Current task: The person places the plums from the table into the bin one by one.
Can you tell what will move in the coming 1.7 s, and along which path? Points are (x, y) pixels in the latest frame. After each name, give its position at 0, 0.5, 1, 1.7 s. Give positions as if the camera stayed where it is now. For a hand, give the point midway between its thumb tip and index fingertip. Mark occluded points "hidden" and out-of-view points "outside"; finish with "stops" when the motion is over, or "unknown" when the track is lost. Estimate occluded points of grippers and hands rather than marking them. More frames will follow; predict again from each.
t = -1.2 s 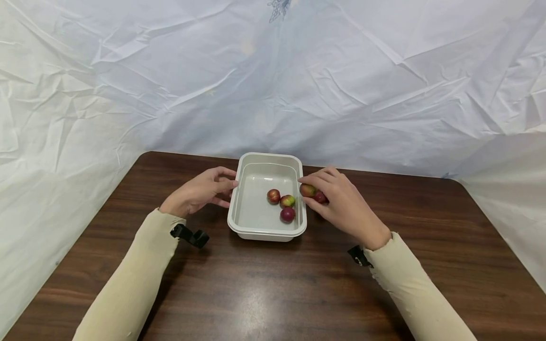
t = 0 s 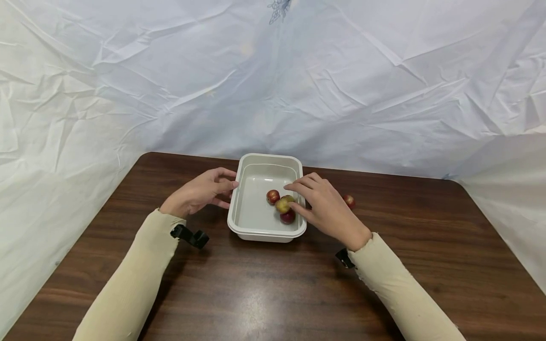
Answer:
yellow-red plum: (284, 205) (247, 226) stops
right hand: (288, 198) (292, 196) (301, 188) (316, 180)

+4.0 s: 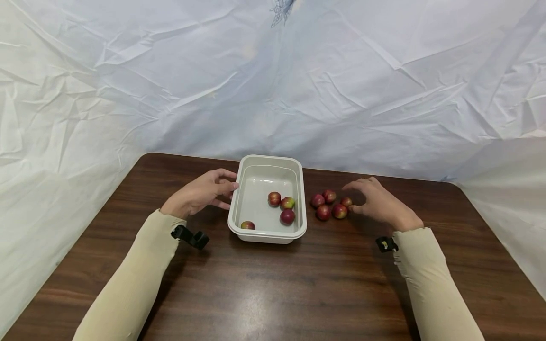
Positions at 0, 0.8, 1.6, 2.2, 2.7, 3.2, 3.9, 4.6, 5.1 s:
orange-red plum: (346, 203) (347, 200) (347, 193) (346, 187) (343, 186) (338, 187) (330, 189) (320, 193) (311, 195)
right hand: (351, 199) (350, 203) (349, 195) (346, 190) (342, 189) (337, 191) (329, 193) (318, 196) (309, 197)

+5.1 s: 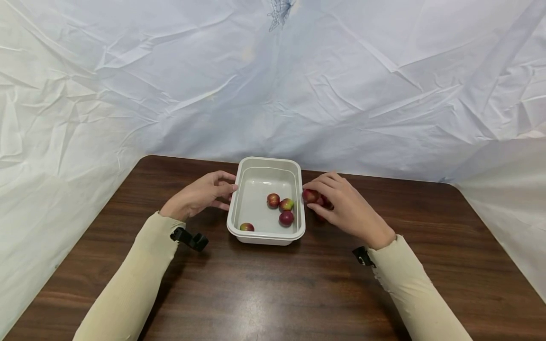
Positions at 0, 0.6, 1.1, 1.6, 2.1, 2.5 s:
orange-red plum: (309, 196) (303, 198) (298, 202) (252, 214) stops
right hand: (308, 198) (301, 201) (295, 206) (297, 203) (309, 195) (318, 191)

